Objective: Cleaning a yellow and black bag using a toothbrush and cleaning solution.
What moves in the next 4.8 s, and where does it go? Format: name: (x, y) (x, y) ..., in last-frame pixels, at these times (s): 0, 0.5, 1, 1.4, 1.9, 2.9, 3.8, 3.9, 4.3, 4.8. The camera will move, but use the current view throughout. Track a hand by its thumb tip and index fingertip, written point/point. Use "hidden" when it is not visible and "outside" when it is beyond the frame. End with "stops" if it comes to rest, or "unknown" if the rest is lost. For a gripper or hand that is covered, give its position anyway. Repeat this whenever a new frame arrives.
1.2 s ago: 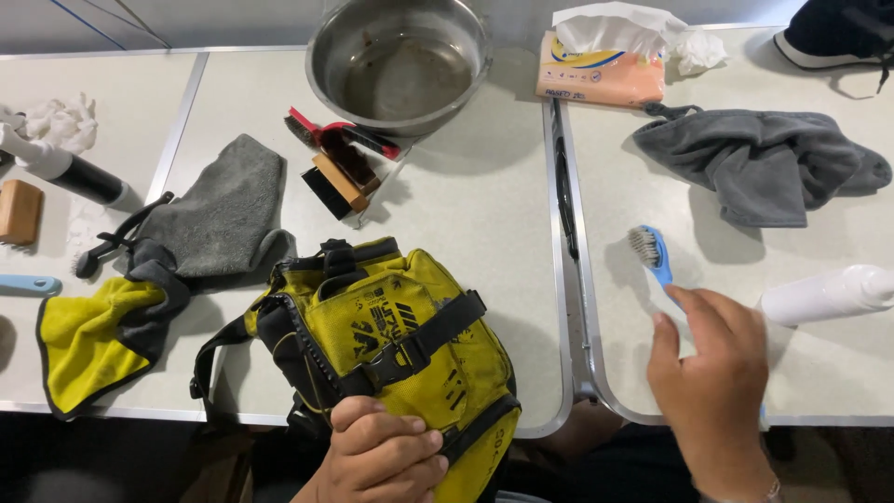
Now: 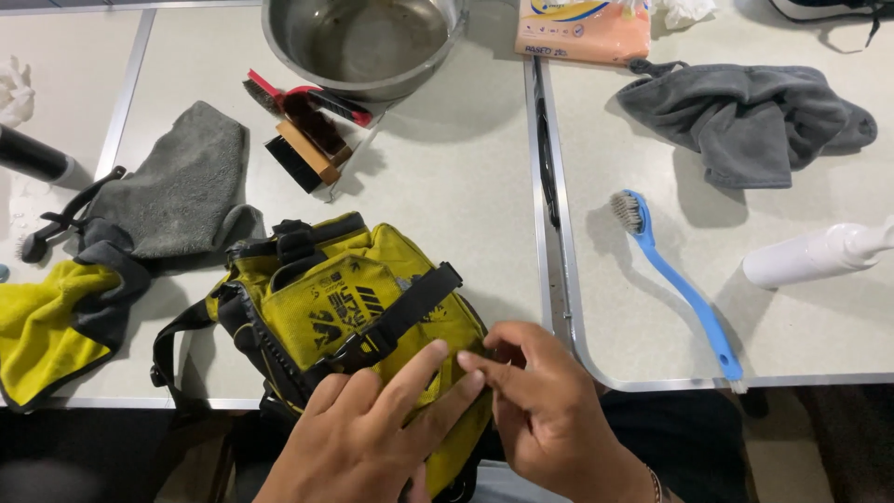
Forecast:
blue long-handled brush: (684, 289) (684, 289) (684, 289) (684, 289) (684, 289) (684, 289) (684, 289) (684, 289) (684, 289) (610, 322)
white pump bottle: (816, 256) (816, 256) (816, 256) (816, 256) (816, 256) (531, 349) (711, 296) (813, 283) (830, 284) (830, 284)
yellow and black bag: (356, 342) (350, 341) (340, 339) (348, 339) (346, 347) (329, 360) (324, 357) stops
left hand: (406, 452)/(470, 378) (406, 436)/(409, 383) (406, 442)/(402, 362) (401, 480)/(406, 364) (387, 342)/(382, 322) (365, 356)/(390, 273) (382, 351)/(379, 279) (380, 352)/(381, 282) (379, 352)/(384, 286) (378, 356)/(382, 291)
right hand: (490, 371)/(467, 353) (497, 372)/(453, 344) (500, 371)/(448, 332) (541, 357)/(520, 317) (793, 276)/outside (522, 361)/(514, 296) (676, 303)/(745, 234) (765, 280)/(842, 234) (804, 314)/outside (576, 315)/(570, 295)

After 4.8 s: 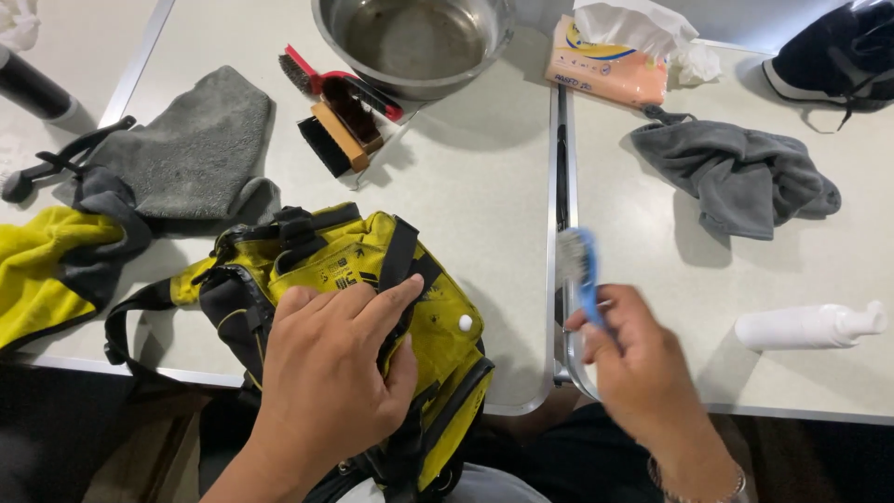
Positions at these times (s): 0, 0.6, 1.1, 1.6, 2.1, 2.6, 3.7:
blue long-handled brush: (615, 340) (537, 342) (545, 341) (556, 356) (539, 365) (528, 344) (548, 320)
left hand: (406, 346)/(418, 283) (404, 348)/(419, 285) (404, 352)/(424, 290) (404, 354)/(428, 295) (403, 359)/(428, 297) (399, 360)/(429, 302) (398, 367)/(434, 306)
right hand: (585, 329)/(578, 310) (502, 339)/(514, 363) (506, 341)/(506, 357) (522, 341)/(517, 367) (517, 359)/(506, 381) (511, 337)/(506, 365) (514, 327)/(515, 355)

